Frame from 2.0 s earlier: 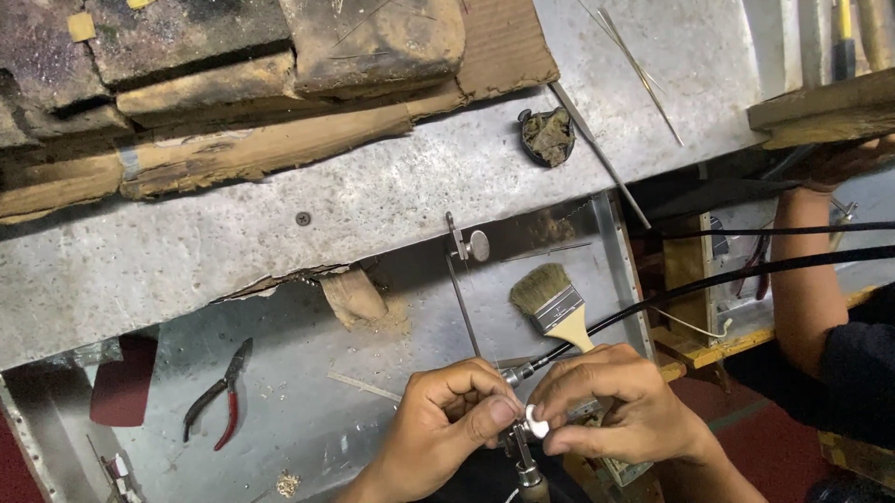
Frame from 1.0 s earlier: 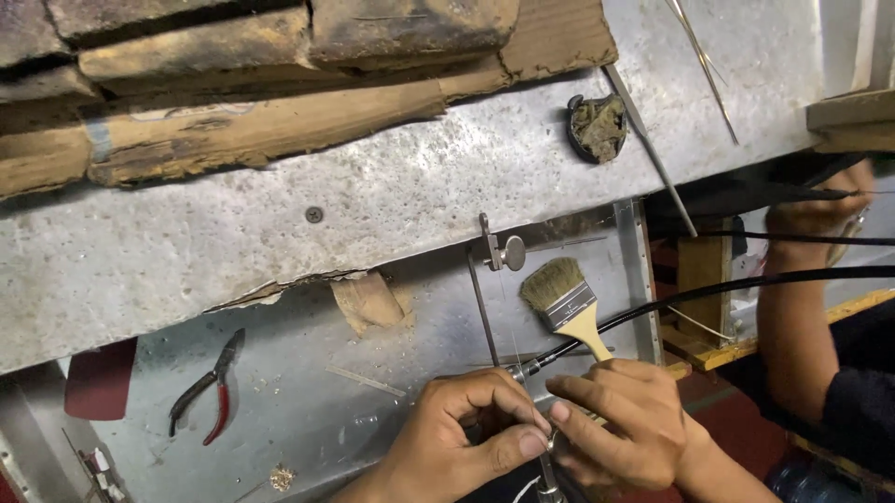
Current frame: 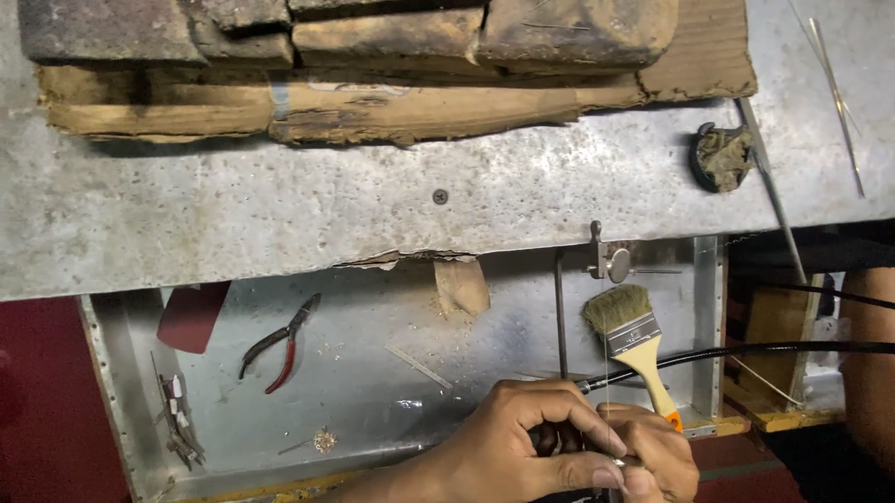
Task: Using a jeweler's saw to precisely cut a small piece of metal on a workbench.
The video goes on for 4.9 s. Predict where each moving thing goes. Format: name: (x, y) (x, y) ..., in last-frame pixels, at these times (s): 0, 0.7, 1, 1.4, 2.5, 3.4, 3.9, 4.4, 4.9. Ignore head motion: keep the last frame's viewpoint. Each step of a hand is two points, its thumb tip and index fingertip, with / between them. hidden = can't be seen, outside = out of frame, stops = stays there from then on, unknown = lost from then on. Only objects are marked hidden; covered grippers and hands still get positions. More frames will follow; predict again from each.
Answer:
jeweler's saw: (580, 356) (580, 360) (668, 358) (766, 380) (725, 354) (783, 405) (778, 425) (774, 362) (707, 394)
thin bundle of saw blades: (418, 367) (418, 367) (418, 367) (416, 366) (424, 389) (436, 386) stops
left hand: (615, 471)/(618, 444) (613, 474)/(621, 445) (411, 384)/(400, 377) (360, 368)/(381, 356) (377, 424)/(391, 406) (298, 377)/(286, 376) (356, 359)/(355, 344) (409, 363)/(403, 359) outside
right hand: (627, 460)/(626, 480) outside (604, 501)/(582, 474) (638, 447)/(629, 414) (546, 385)/(537, 382) (646, 377)/(631, 375) (633, 388)/(619, 384) (584, 382)/(572, 381) (534, 454)/(528, 440)

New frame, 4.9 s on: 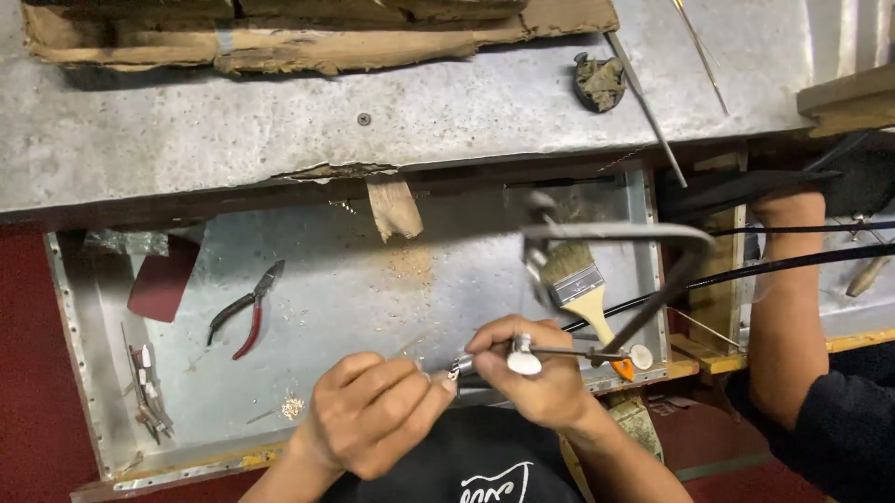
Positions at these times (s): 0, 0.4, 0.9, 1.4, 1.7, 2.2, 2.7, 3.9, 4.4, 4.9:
jeweler's saw: (615, 286) (611, 310) (611, 363) (644, 260) (642, 248) (591, 229) (565, 242) (595, 277) (466, 257) (442, 240)
red and black handled pliers: (250, 303) (250, 303) (250, 303) (250, 303) (257, 303) (279, 345) (421, 336) (419, 345) (364, 280) (370, 287)
small metal piece: (453, 373) (453, 382) (450, 363) (476, 326) (472, 322) (476, 308) (469, 311) (450, 315) (379, 243) (384, 244)
left hand: (445, 383)/(445, 385) (447, 390)/(447, 393) (448, 368)/(437, 363) (290, 322)/(239, 280) (263, 336)/(239, 295) (283, 367)/(303, 312) (398, 370)/(436, 300) (396, 385)/(430, 308) (357, 307)/(370, 243) (362, 307)/(376, 239)
right hand: (474, 359)/(471, 351) (462, 383)/(459, 373) (465, 368)/(456, 364) (489, 327)/(482, 324) (480, 323)/(478, 315) (485, 308)/(484, 309) (479, 312)/(475, 312) (455, 314)/(452, 309) (427, 279)/(435, 288) (412, 271)/(419, 272)

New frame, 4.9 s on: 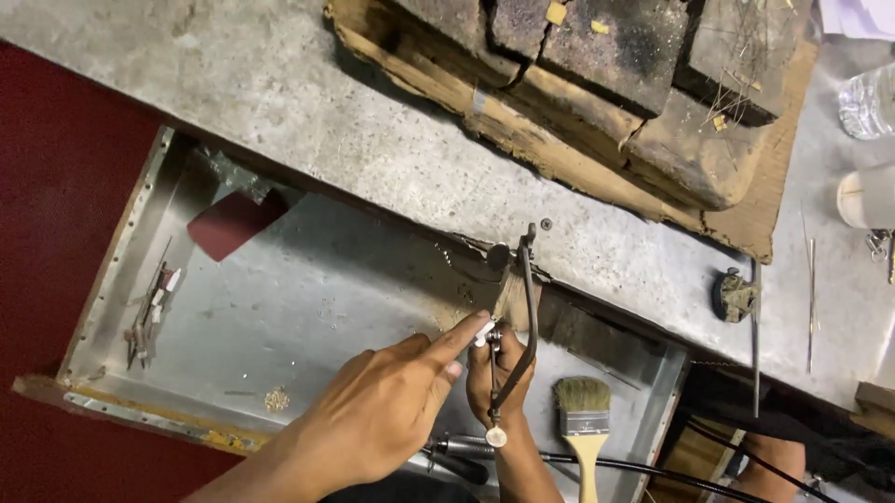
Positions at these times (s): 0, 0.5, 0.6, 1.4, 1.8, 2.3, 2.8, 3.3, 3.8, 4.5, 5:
jeweler's saw: (517, 328) (514, 327) (510, 336) (521, 340) (515, 354) (511, 350) (506, 341) (503, 327) (500, 325) (500, 337) (497, 317)
red and black handled pliers: (459, 349) (465, 346) (465, 346) (461, 337) (459, 334) (465, 329) (467, 332) (469, 329) (472, 331) stops
left hand: (452, 370)/(483, 308) (448, 370)/(484, 304) (452, 366)/(483, 307) (450, 362)/(488, 308) (449, 360)/(485, 305) (449, 359)/(487, 305) (451, 357)/(488, 308) (450, 357)/(489, 306) (450, 358)/(491, 307) (451, 350)/(489, 308) (453, 344)/(487, 307)
right hand: (481, 342)/(477, 341) (481, 340)/(475, 338) (481, 348)/(478, 344) (489, 340)/(485, 354) (486, 348)/(492, 371) (491, 341)/(492, 359) (492, 340)/(487, 346) (493, 332)/(504, 364) (491, 336)/(500, 367) (491, 340)/(483, 354) (481, 332)/(498, 362)

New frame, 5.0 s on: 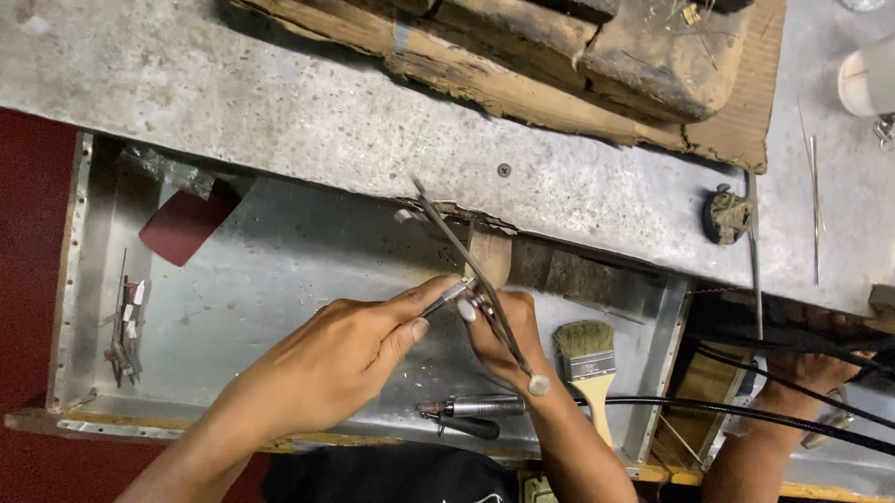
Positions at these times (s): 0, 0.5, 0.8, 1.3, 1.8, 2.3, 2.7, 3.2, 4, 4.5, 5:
jeweler's saw: (478, 282) (485, 297) (485, 298) (484, 310) (673, 334) (719, 463) (755, 418) (721, 368) (519, 300) (530, 305) (523, 318)
red and black handled pliers: (431, 307) (433, 307) (429, 310) (430, 311) (432, 382) (440, 393) (446, 391) (442, 365) (452, 314) stops
small metal piece: (468, 281) (467, 282) (465, 283) (467, 285) (479, 365) (500, 375) (506, 368) (494, 332) (477, 284) stops
left hand: (419, 324)/(456, 277) (417, 326)/(459, 276) (417, 324)/(456, 275) (419, 327)/(458, 276) (423, 407)/(456, 351) (415, 417)/(469, 360) (423, 415)/(479, 357) (433, 383)/(475, 321) (428, 353)/(464, 286) (422, 355)/(459, 283) (420, 357)/(455, 276)
right hand: (462, 300)/(486, 327) (469, 310)/(481, 332) (474, 313)/(468, 317) (476, 321)/(475, 332) (503, 334)/(502, 320) (494, 380)/(495, 364) (500, 376)/(508, 356) (494, 343)/(504, 318) (473, 313)/(489, 330) (480, 303)/(490, 329) (488, 310)/(492, 334)

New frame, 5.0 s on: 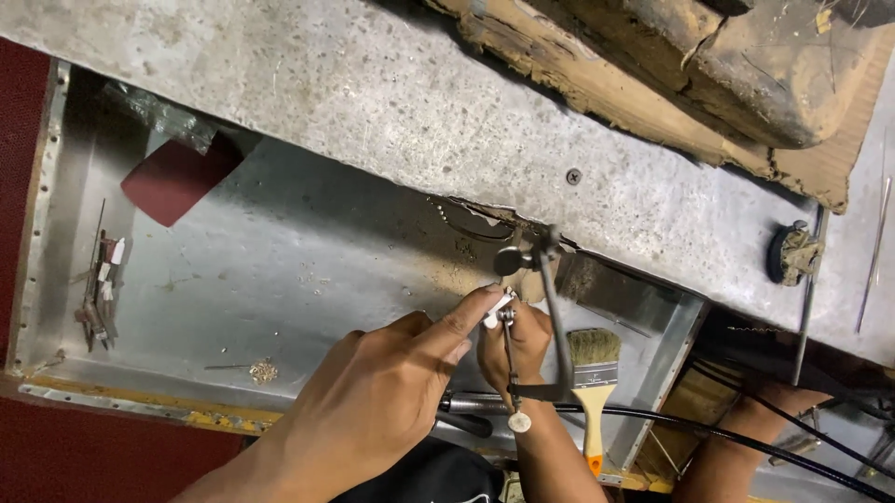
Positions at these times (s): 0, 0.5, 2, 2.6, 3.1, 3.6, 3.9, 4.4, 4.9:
jeweler's saw: (540, 321) (558, 325) (528, 316) (513, 343) (519, 339) (507, 322) (515, 308) (524, 296) (513, 303)
left hand: (440, 364)/(490, 280) (448, 363)/(496, 284) (445, 355)/(491, 283) (454, 356)/(494, 284) (466, 363)/(491, 298) (467, 359)/(488, 292) (448, 361)/(489, 288) (453, 358)/(487, 290) (462, 357)/(488, 288)
right hand: (503, 308)/(504, 334) (505, 304)/(508, 335) (504, 299)/(518, 273) (491, 334)/(487, 340) (498, 325)/(506, 359) (495, 323)/(496, 347) (501, 309)/(494, 305) (499, 303)/(494, 281) (497, 295)/(482, 292)

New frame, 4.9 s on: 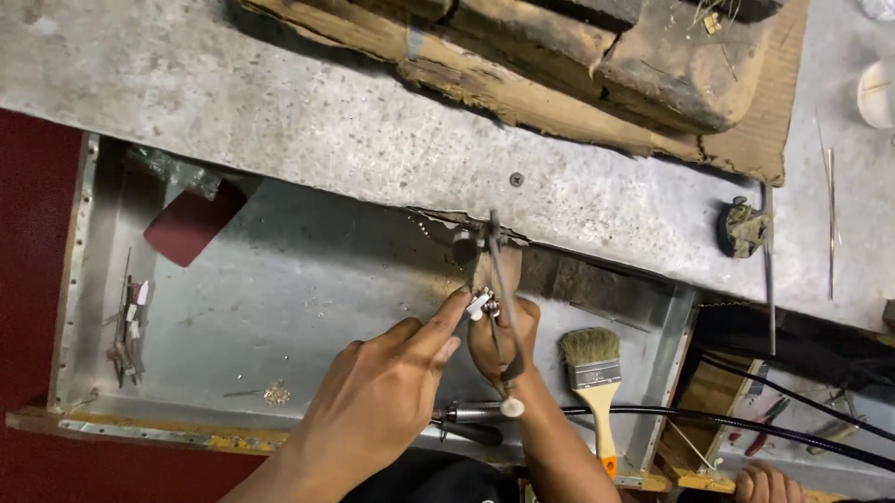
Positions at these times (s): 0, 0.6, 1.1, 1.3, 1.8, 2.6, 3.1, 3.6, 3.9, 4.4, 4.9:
jeweler's saw: (503, 307) (503, 341) (501, 334) (490, 312) (497, 328) (500, 334) (493, 319) (494, 304) (500, 329) (499, 333) (480, 312)
right hand: (487, 302)/(473, 301) (499, 342)/(484, 352) (488, 331)/(477, 334) (495, 309)/(495, 327) (492, 326)/(484, 336) (495, 327)/(489, 336) (482, 318)/(496, 345) (492, 308)/(486, 325) (488, 325)/(481, 335) (486, 318)/(486, 339) (483, 314)/(492, 334)

